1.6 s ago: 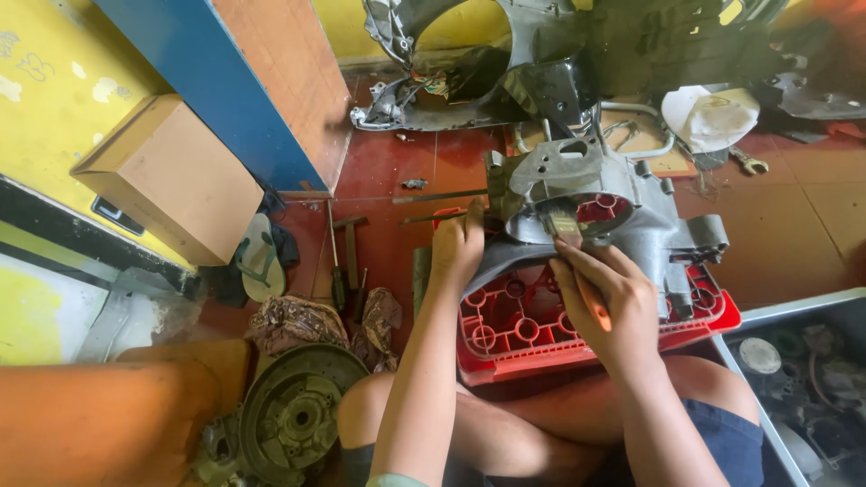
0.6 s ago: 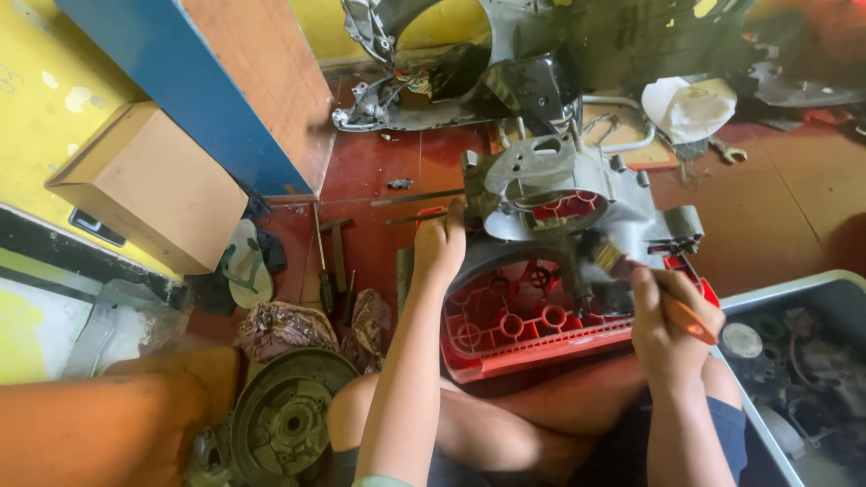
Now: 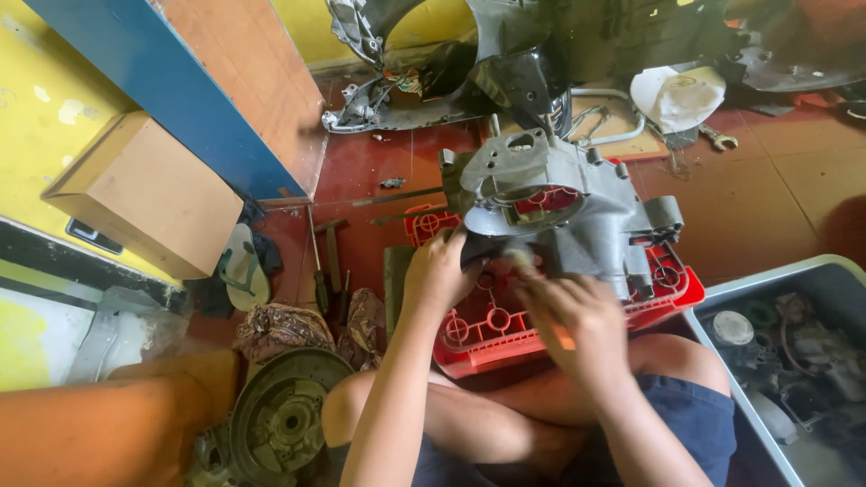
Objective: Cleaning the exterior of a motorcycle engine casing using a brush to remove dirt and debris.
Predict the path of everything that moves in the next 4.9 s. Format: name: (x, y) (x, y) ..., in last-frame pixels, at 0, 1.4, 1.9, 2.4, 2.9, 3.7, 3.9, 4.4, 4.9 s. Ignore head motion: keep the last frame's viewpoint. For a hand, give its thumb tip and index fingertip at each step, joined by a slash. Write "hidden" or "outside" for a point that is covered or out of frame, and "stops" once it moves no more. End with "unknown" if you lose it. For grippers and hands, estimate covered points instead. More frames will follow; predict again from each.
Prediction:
orange-handled paintbrush: (541, 298) (508, 304) (493, 303) (499, 320) (504, 314) (504, 315) (510, 312) (511, 314) (676, 287)
left hand: (475, 262)/(464, 226) (476, 258)/(472, 221) (463, 257)/(460, 217) (454, 267)/(470, 223) (464, 244)/(465, 232) (461, 247)/(465, 234) (462, 245)/(465, 231) (469, 246)/(465, 230) (545, 288)/(529, 254)
right hand: (522, 289)/(523, 283) (494, 302)/(469, 293) (478, 304)/(459, 301) (486, 318)/(469, 310) (500, 308)/(482, 305) (486, 307)/(470, 312) (494, 298)/(478, 303) (499, 312)/(476, 301) (678, 280)/(670, 262)

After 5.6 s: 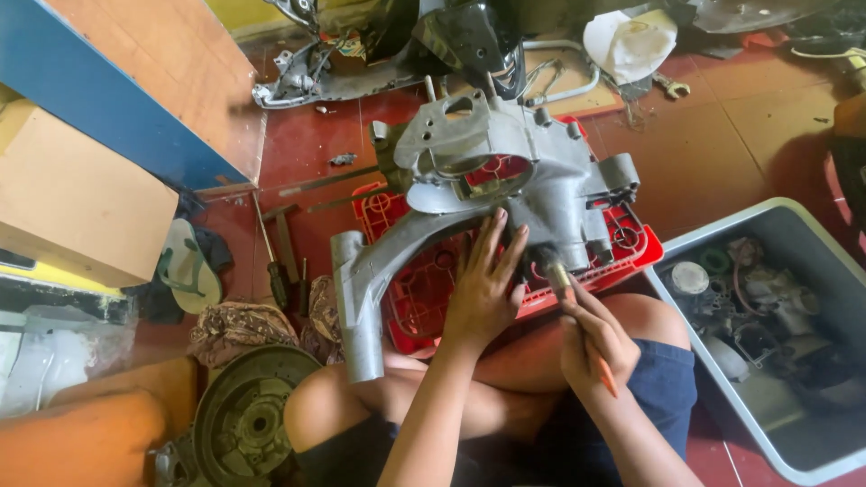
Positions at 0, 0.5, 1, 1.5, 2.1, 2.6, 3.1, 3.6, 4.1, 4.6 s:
orange-handled paintbrush: (578, 318) (561, 325) (573, 327) (566, 333) (572, 329) (562, 328) (570, 331) (579, 329) (554, 329) (564, 318)
left hand: (522, 285)/(526, 228) (509, 274)/(528, 228) (513, 282)/(526, 226) (523, 287)/(525, 227) (520, 285)/(526, 228) (519, 284)/(530, 229) (510, 282)/(531, 231) (524, 284)/(527, 227) (490, 278)/(528, 228) (505, 276)/(529, 227)
right hand: (566, 314)/(571, 309) (549, 319)/(548, 312) (561, 323)/(564, 314) (550, 331)/(555, 322) (560, 324)/(560, 316) (549, 327)/(550, 315) (557, 327)/(557, 317) (567, 328)/(567, 322) (554, 322)/(541, 313) (563, 308)/(551, 300)

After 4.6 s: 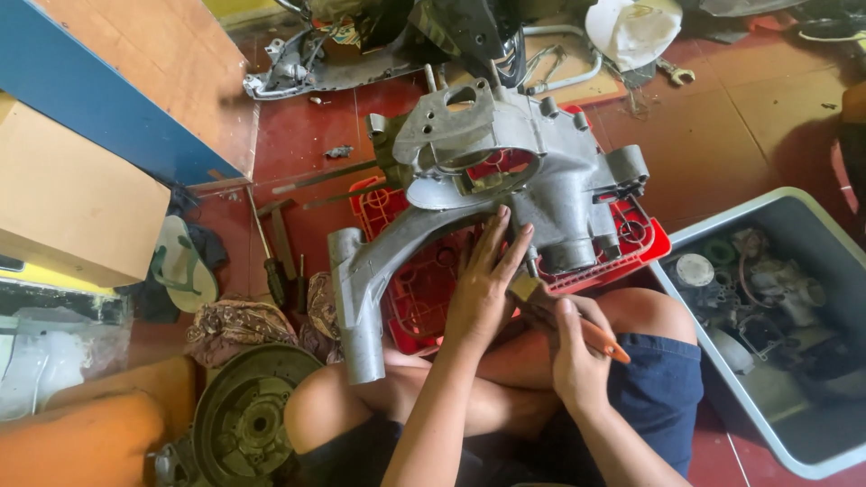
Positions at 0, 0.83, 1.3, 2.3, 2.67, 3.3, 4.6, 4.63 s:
orange-handled paintbrush: (568, 319) (579, 335) (668, 279) (599, 326) (650, 328) (654, 318) (648, 299) (652, 300)
left hand: (507, 276)/(531, 227) (522, 282)/(528, 227) (518, 284)/(527, 226) (529, 270)/(526, 226) (515, 274)/(528, 225) (526, 276)/(526, 227) (521, 269)/(525, 228) (517, 270)/(524, 227)
right hand: (567, 309)/(554, 301) (570, 326)/(568, 313) (686, 266)/(678, 265) (597, 326)/(589, 302) (636, 318)/(639, 307) (643, 310)/(642, 300) (610, 269)/(612, 258) (619, 272)/(620, 260)

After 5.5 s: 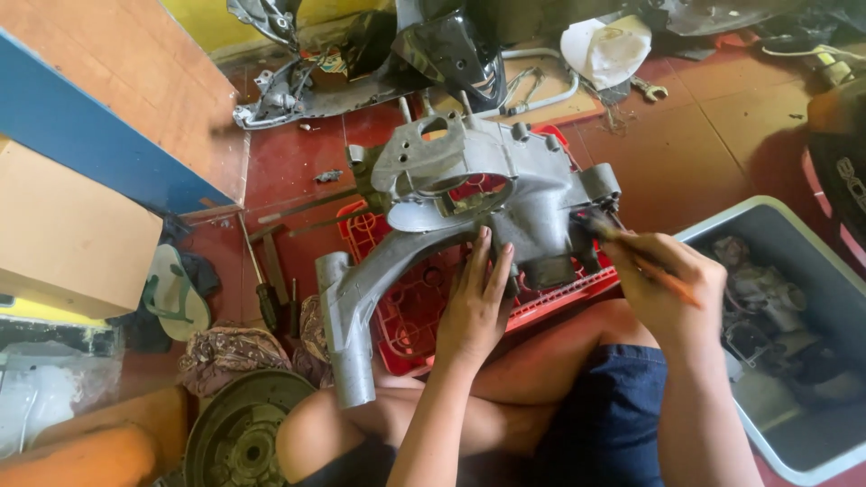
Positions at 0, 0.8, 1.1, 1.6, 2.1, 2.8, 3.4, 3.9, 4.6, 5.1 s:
orange-handled paintbrush: (643, 261) (616, 232) (593, 239) (589, 242) (631, 242) (703, 231) (615, 230) (561, 283) (529, 283) (596, 267)
left hand: (494, 297)/(508, 245) (510, 288)/(514, 245) (510, 289)/(512, 245) (510, 287)/(514, 245) (508, 287)/(512, 244) (498, 296)/(509, 243) (520, 290)/(511, 246) (521, 291)/(498, 246) (526, 291)/(506, 285) (527, 289)/(504, 248)
right hand: (615, 246)/(619, 234) (597, 226)/(608, 214) (583, 215)/(591, 215) (573, 217)/(583, 215) (606, 243)/(610, 225) (717, 202)/(664, 205) (576, 214)/(579, 213) (577, 336)/(516, 250) (503, 290)/(503, 277) (558, 245)/(568, 253)

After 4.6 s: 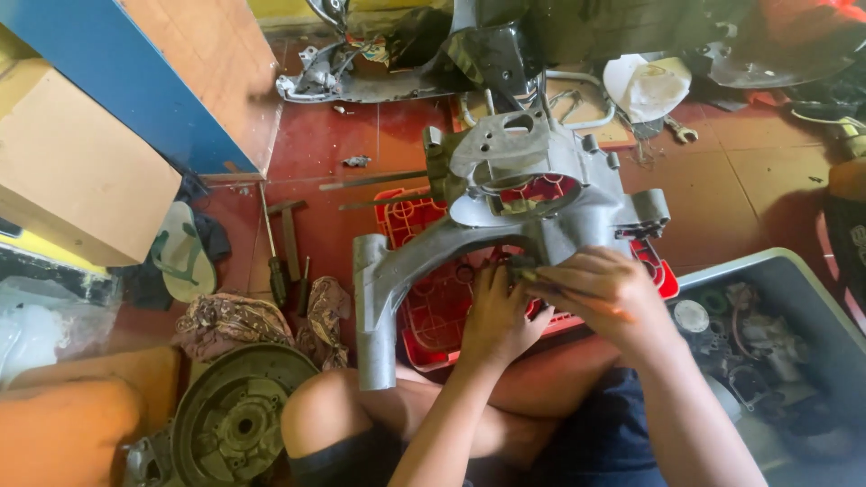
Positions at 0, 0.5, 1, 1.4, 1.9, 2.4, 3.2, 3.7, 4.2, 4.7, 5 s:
orange-handled paintbrush: (564, 288) (632, 282) (641, 276) (655, 259) (598, 288) (656, 247) (675, 142) (657, 132) (664, 130) (675, 128) (652, 105)
left hand: (548, 296)/(532, 287) (551, 295)/(542, 250) (546, 294)/(535, 254) (544, 296)/(533, 251) (563, 297)/(540, 247) (573, 253)/(554, 183) (556, 188)/(552, 204) (572, 190)/(549, 206) (579, 194)/(553, 205) (573, 190)/(554, 201) (575, 200)/(560, 187)
right hand: (537, 291)/(539, 278) (595, 255)/(605, 264) (604, 260)/(616, 270) (624, 228)/(631, 240) (625, 325)/(566, 252) (628, 218)/(631, 209) (651, 128)/(653, 161) (634, 124)/(648, 149) (635, 113)/(634, 138) (650, 113)/(657, 143) (611, 95)/(616, 114)

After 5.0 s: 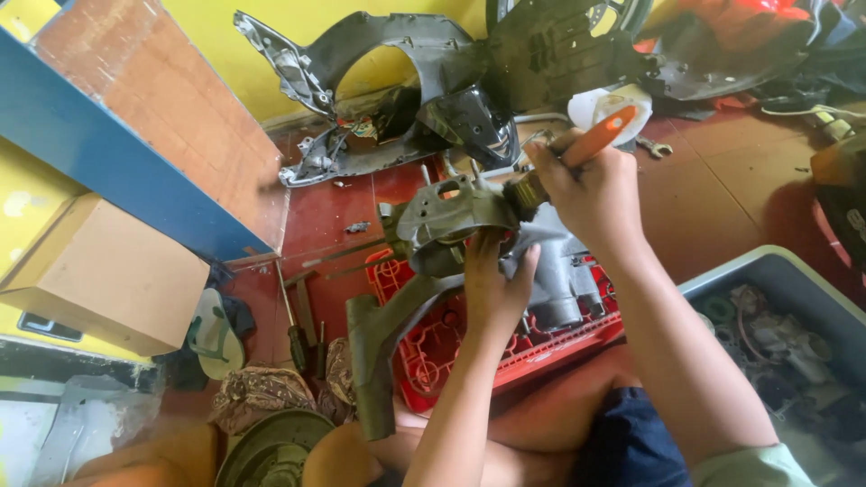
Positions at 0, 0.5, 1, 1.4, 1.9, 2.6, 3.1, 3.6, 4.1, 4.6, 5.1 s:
orange-handled paintbrush: (571, 157) (553, 152) (537, 137) (574, 141) (564, 148) (451, 138) (468, 142) (508, 127) (574, 140) (595, 156) (631, 168)
left hand: (533, 243)/(518, 233) (451, 160)/(449, 169) (450, 168)/(449, 187) (461, 166)/(445, 180) (448, 162)/(443, 175) (362, 169)/(424, 129) (374, 188)/(436, 171) (389, 200)/(422, 164) (386, 200)/(429, 172) (382, 193)/(426, 172) (383, 193)/(422, 175)
right hand: (535, 155)/(544, 168) (519, 147)/(528, 163) (511, 131)/(517, 148) (546, 136)/(551, 152) (525, 149)/(535, 160) (422, 149)/(448, 164) (438, 153)/(457, 164) (478, 132)/(491, 142) (541, 134)/(549, 149) (575, 142)/(573, 161) (653, 135)/(632, 145)

